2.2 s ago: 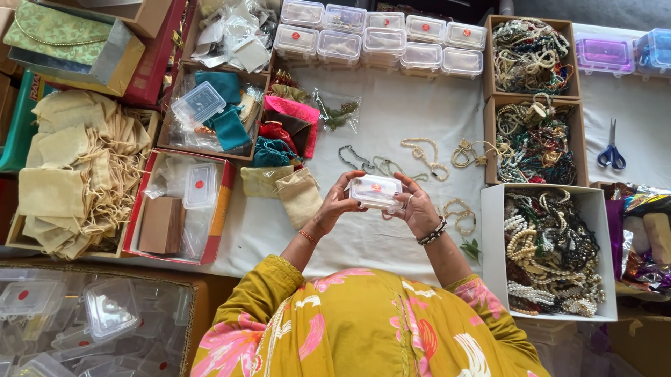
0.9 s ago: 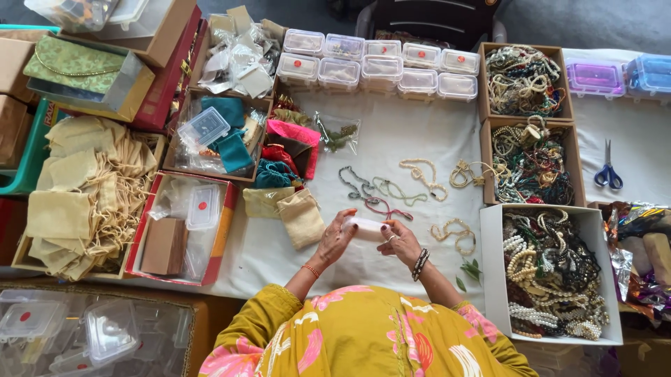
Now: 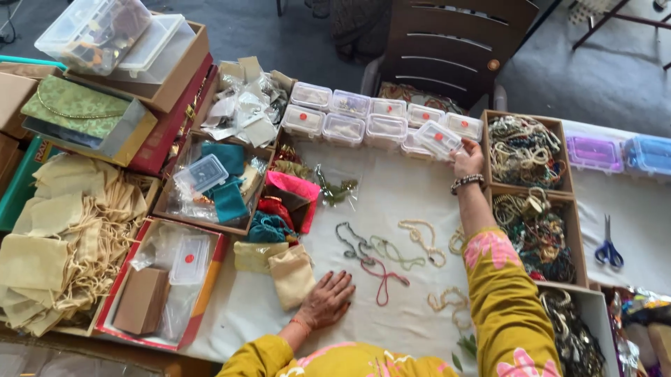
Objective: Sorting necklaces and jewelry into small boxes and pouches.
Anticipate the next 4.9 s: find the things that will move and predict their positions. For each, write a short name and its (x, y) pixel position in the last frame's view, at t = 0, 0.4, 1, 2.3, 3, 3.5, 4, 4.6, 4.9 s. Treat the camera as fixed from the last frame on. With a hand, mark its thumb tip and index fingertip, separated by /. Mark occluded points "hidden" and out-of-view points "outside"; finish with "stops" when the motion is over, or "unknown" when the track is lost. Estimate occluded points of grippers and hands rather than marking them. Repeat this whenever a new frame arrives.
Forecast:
clear plastic box with red sticker: (438, 139) (431, 112) (400, 126) (396, 130) stops
clear plastic box with red sticker: (190, 260) (190, 260) (190, 260) (204, 268) (364, 325) (369, 321) (367, 342) stops
beige drawstring pouch: (292, 275) (292, 275) (292, 275) (292, 275) (292, 275) (307, 287) (360, 318) (371, 329) (370, 325)
left hand: (347, 305)/(353, 287) (352, 324)/(358, 305) (347, 335)/(353, 317) (218, 260)/(200, 250) (361, 335)/(363, 296) (300, 279)/(282, 263) (351, 304)/(353, 296) (348, 299)/(362, 293) (364, 306)/(364, 285)
right hand: (452, 151)/(461, 138) (444, 126)/(453, 113) (427, 144)/(427, 128) (403, 323)/(402, 317) (381, 299)/(377, 289) (385, 308)/(395, 291) (371, 305)/(369, 292) (384, 300)/(384, 299) (390, 310)/(378, 300)

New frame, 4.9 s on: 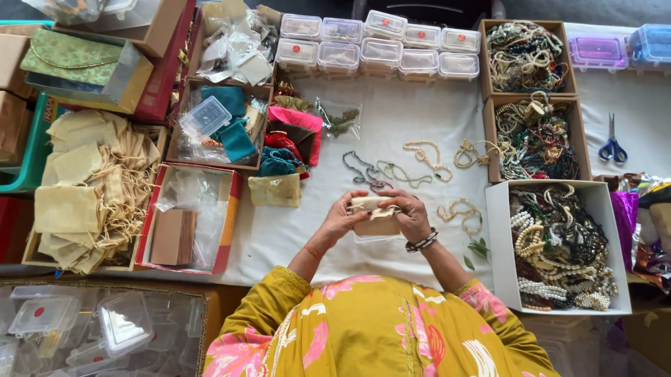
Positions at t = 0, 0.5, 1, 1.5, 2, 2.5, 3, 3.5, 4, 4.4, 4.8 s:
clear plastic box with red sticker: (375, 236) (375, 236) (371, 225) (361, 206) (370, 207) (361, 207) (367, 189) (378, 190) (379, 199) stops
beige drawstring pouch: (375, 215) (391, 204) (404, 223) (398, 227) (383, 235) (385, 237) (393, 234) (422, 206) (417, 197) (427, 190) (380, 222)
left hand: (369, 214)/(369, 197) (377, 203)/(372, 180) (365, 229)/(361, 206) (359, 216)/(348, 210) (371, 223)/(352, 198) (364, 227)/(333, 200) (355, 194)/(334, 170) (362, 189)/(359, 190) (366, 191)/(366, 187) (359, 182)/(362, 183) (365, 187)/(371, 190)
right hand: (394, 214)/(382, 205) (395, 205)/(396, 192) (410, 219)/(411, 214) (402, 224)/(416, 205) (397, 217)/(388, 218) (389, 225)/(387, 228) (396, 229)/(395, 225) (427, 207)/(439, 186) (421, 201)/(430, 187) (431, 196)/(445, 182) (386, 223)/(389, 208)

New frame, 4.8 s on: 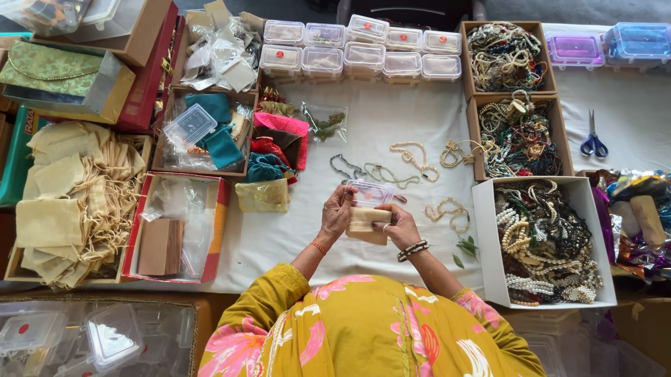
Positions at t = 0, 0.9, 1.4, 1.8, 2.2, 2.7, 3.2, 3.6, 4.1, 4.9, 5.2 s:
beige drawstring pouch: (368, 224) (379, 216) (379, 211) (377, 210) (372, 212) (372, 203) stops
left hand: (352, 190)/(358, 193) (366, 191)/(368, 184) (366, 204)/(366, 188) (366, 203)/(365, 189) (365, 207)/(364, 194) (363, 205)/(356, 190) (362, 206)/(351, 182) (362, 208)/(355, 189) (358, 205)/(353, 184) (348, 196)/(354, 189) (358, 206)/(360, 186)
right hand: (374, 225)/(377, 210) (382, 217)/(385, 202) (383, 209)/(386, 199) (385, 203)/(385, 198) (379, 213)/(380, 203) (389, 214)/(389, 192) (385, 214)/(386, 192) (403, 190)/(386, 192) (389, 211)/(386, 189) (382, 213)/(381, 194) (385, 211)/(383, 195)

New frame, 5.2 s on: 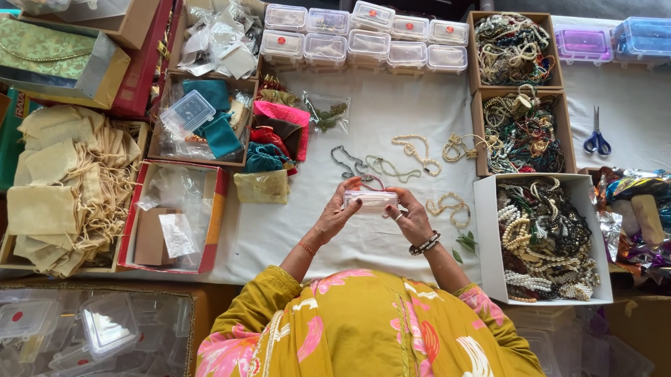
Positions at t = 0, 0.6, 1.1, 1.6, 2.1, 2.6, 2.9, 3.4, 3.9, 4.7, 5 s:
left hand: (360, 201)/(362, 181) (355, 199)/(351, 180) (363, 211)/(349, 176) (365, 210)/(350, 179) (368, 211)/(356, 181) (365, 209)/(351, 181) (352, 207)/(353, 182) (343, 191)/(350, 187) (355, 202)/(359, 195) (338, 190)/(350, 188) (348, 203)/(346, 187)
right hand: (387, 207)/(386, 191) (390, 208)/(389, 190) (393, 201)/(392, 199) (383, 208)/(387, 206) (391, 204)/(392, 197) (395, 195)/(390, 189) (390, 206)/(392, 191) (374, 218)/(376, 196) (384, 211)/(380, 196) (376, 216)/(375, 198) (382, 206)/(381, 189)

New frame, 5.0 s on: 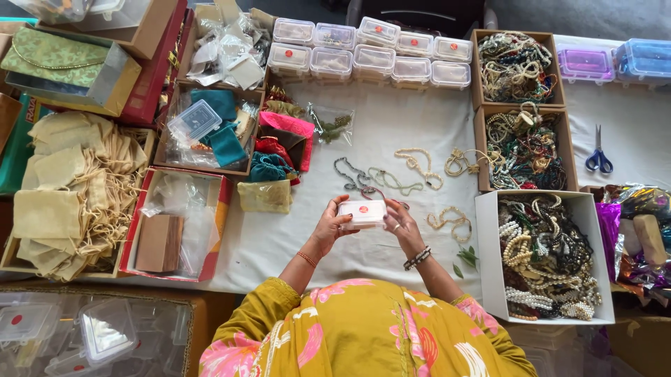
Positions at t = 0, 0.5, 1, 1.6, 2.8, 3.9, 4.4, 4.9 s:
clear plastic box with red sticker: (362, 213) (401, 170) (432, 80) (418, 59) stops
beige drawstring pouch: (362, 215) (401, 172) (432, 80) (418, 61) stops
left hand: (349, 214)/(348, 198) (340, 214)/(332, 190) (341, 216)/(338, 194) (340, 216)/(339, 195) (316, 233)/(318, 221) (252, 211)/(247, 200) (283, 215)/(256, 198) (292, 233)/(278, 218)
right hand: (383, 218)/(382, 200) (418, 180)/(423, 171) (446, 89)/(453, 90) (439, 78)/(442, 74) (371, 242)/(364, 228) (371, 243)/(365, 229) (371, 240)/(366, 226) (385, 214)/(384, 201)

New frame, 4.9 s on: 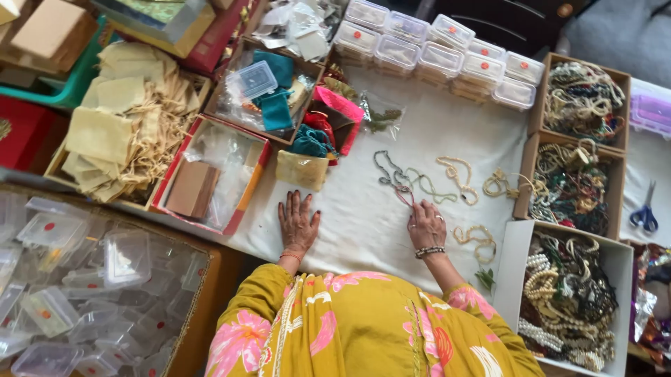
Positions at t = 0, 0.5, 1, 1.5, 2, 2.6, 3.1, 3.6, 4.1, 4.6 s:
red bead necklace: (407, 197) (407, 224) (412, 243) (410, 231) (409, 226) (395, 224) (395, 222) stops
left hand: (317, 212)/(307, 195) (321, 211)/(314, 196) (407, 247)/(410, 250) (368, 200)/(372, 210) (370, 204)/(375, 209) (360, 206)/(361, 210) (361, 205)/(362, 210) (362, 202)/(365, 207) stops
right hand: (413, 215)/(415, 202) (413, 224)/(415, 220) (422, 239)/(418, 240) (442, 249)/(440, 248) (448, 236)/(445, 237) (524, 212)/(536, 205) (512, 224)/(534, 207) (550, 205)/(556, 207) (588, 217)/(611, 214) (561, 205)/(566, 198)

